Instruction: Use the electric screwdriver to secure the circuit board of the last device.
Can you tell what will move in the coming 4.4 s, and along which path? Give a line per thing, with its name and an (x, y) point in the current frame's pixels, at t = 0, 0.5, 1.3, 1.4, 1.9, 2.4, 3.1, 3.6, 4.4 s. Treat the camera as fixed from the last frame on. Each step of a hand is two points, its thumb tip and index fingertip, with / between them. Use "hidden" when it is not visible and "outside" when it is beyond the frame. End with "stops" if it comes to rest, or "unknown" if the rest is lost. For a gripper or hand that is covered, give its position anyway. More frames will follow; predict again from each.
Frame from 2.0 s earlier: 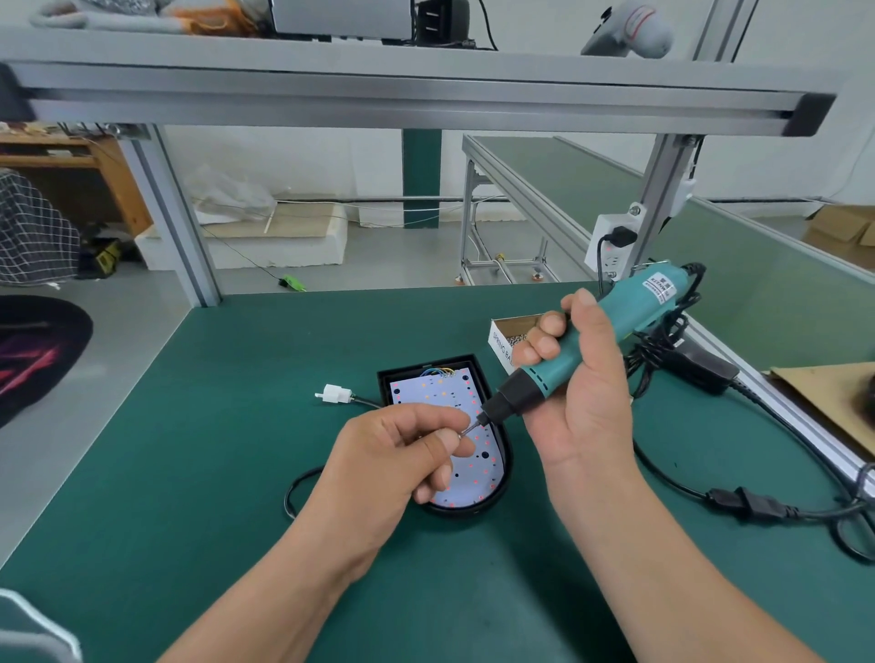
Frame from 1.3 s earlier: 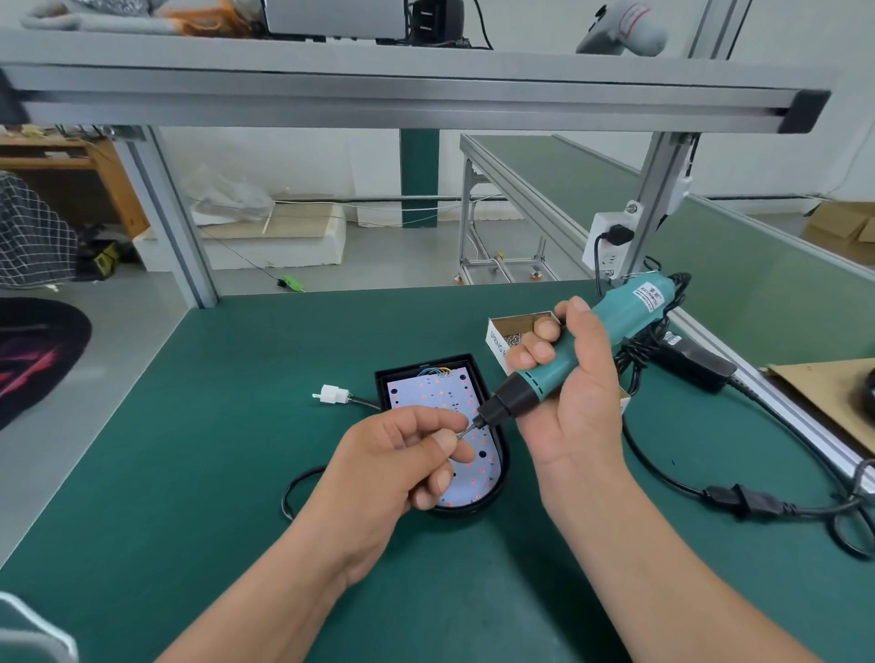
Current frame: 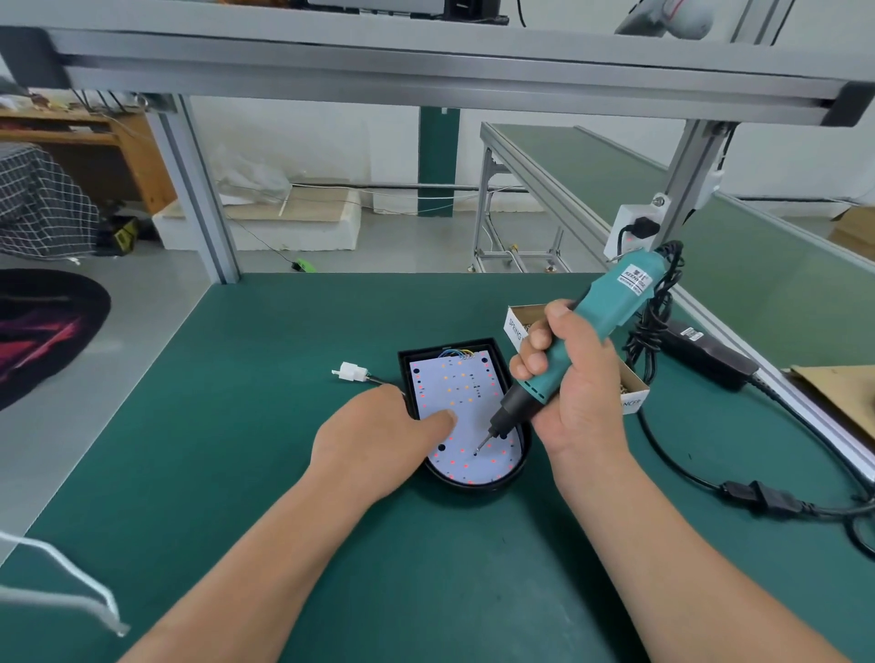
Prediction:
teal electric screwdriver: (581, 335) (575, 327) (615, 306) (626, 312) (623, 327) (626, 323) (609, 324) (604, 332) (616, 328)
left hand: (439, 414)/(399, 429) (441, 421)/(395, 425) (447, 413)/(396, 424) (401, 378)/(389, 401) (449, 398)/(461, 403) (469, 420)/(481, 407) (459, 422)/(476, 408) (458, 413)/(473, 378) (399, 394)/(398, 388)
right hand: (545, 310)/(555, 318) (526, 314)/(537, 322) (561, 293)/(559, 281) (586, 281)/(583, 281) (605, 285)/(605, 292) (605, 283)/(606, 291) (585, 284)/(587, 295) (591, 288)/(586, 304) (597, 288)/(597, 303)

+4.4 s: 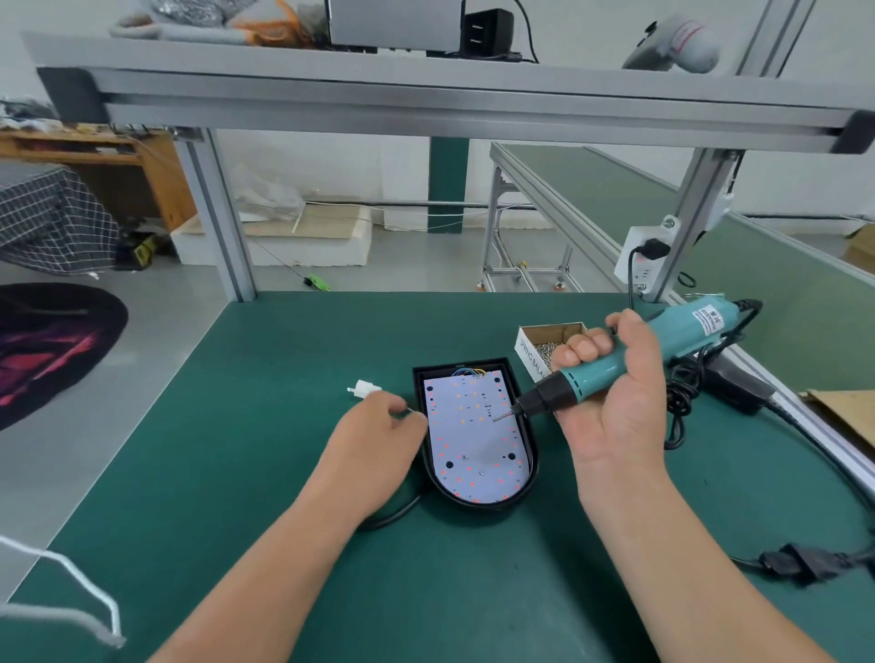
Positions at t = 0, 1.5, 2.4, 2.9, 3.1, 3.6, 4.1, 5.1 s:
teal electric screwdriver: (629, 353) (636, 351) (616, 350) (611, 361) (622, 355) (591, 336) (574, 331) (525, 319)
black lamp housing with white circuit board: (476, 432) (476, 432) (476, 432) (476, 432) (476, 432) (494, 470) stops
small silver screw: hidden (489, 429) (480, 428) (480, 424) (487, 417) (465, 411) (449, 421) (439, 421)
left hand: (412, 414)/(411, 408) (484, 433)/(493, 421) (462, 435)/(476, 414) (449, 436)/(466, 395) (423, 405)/(402, 375) (454, 462)/(462, 430) (453, 448)/(452, 421) (446, 448)/(448, 432)
right hand: (609, 313)/(610, 327) (613, 310)/(616, 322) (602, 302)/(594, 324) (606, 312)/(595, 332) (616, 309)/(604, 327) (567, 300)/(572, 319) (536, 304)/(544, 319) (459, 321)/(462, 305)

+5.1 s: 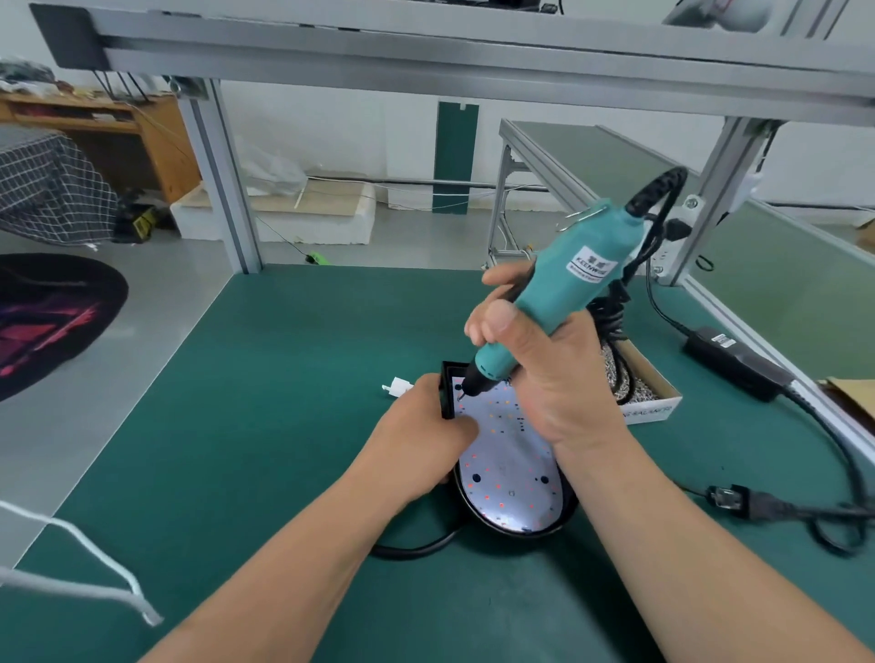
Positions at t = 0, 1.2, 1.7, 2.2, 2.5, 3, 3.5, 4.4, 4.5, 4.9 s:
teal electric screwdriver: (554, 294) (682, 312) (684, 319) (684, 325) (683, 325) (683, 326) (687, 326) (822, 340) (818, 340) (808, 340)
black lamp housing with white circuit board: (506, 448) (498, 442) (505, 441) (489, 434) (490, 434) (490, 432) (488, 433) (495, 429) stops
left hand: (461, 427)/(462, 411) (499, 506)/(513, 512) (510, 508)/(524, 515) (484, 460)/(517, 467) (462, 433)/(489, 437) (464, 508)/(469, 499) (447, 494)/(472, 493) (608, 382)/(606, 389) (613, 384)/(608, 388) (615, 375)/(608, 393)
right hand: (485, 294)/(486, 278) (660, 275)/(667, 278) (658, 280)/(666, 286) (660, 284)/(672, 289) (660, 283)/(668, 289) (659, 285)/(666, 289) (663, 285)/(671, 290) (821, 291)/(830, 307) (815, 293)/(826, 310) (801, 293)/(810, 308)

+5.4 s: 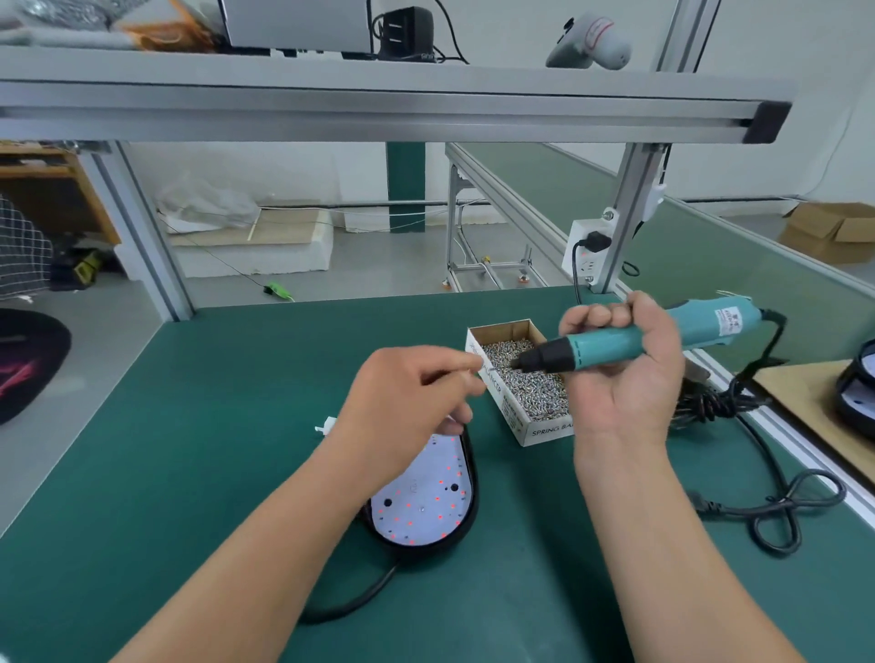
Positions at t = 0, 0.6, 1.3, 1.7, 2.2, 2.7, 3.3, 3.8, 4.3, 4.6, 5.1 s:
teal electric screwdriver: (637, 336) (563, 345) (551, 344) (532, 347) (521, 359) (558, 351) (571, 338) (555, 333) (533, 332) (520, 334) (584, 307)
small silver screw: (481, 369) (418, 414) (414, 433) (409, 438) (404, 437) (431, 409) (453, 407) (448, 420) (447, 425) hidden hidden
left hand: (461, 381)/(483, 380) (419, 434)/(422, 425) (417, 435)/(410, 437) (411, 435)/(401, 451) (416, 438)/(407, 423) (421, 442)/(372, 357) (395, 448)/(353, 379) (391, 451)/(364, 373) stops
right hand: (622, 296)/(630, 306) (548, 306)/(553, 308) (525, 313)/(529, 310) (507, 310)/(511, 319) (517, 311)/(508, 327) (556, 302)/(550, 320) (544, 304)/(552, 319) (518, 309)/(529, 317) (491, 322)/(500, 322) (476, 328)/(487, 334) (547, 282)/(545, 294)

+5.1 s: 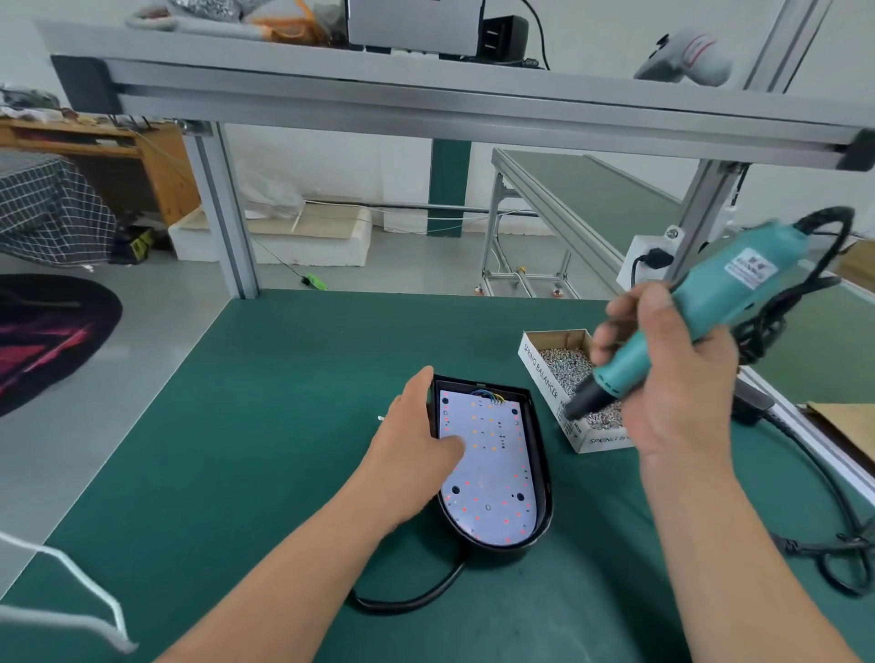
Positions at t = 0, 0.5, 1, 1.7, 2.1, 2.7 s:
teal electric screwdriver: (686, 314) (710, 425) (686, 429) (695, 431) stops
black lamp housing with white circuit board: (489, 462) (470, 456) (462, 440) (484, 441) (491, 480) (483, 501)
left hand: (451, 439)/(432, 362) (435, 407)/(440, 392) (429, 377)/(449, 386) (438, 374)/(461, 372) (447, 403)/(476, 404) (466, 419)/(480, 420)
right hand: (638, 289)/(632, 301) (671, 404)/(687, 404) (687, 370)/(677, 371) (487, 443)/(476, 422) (515, 385)/(498, 393) (517, 434)/(491, 443)

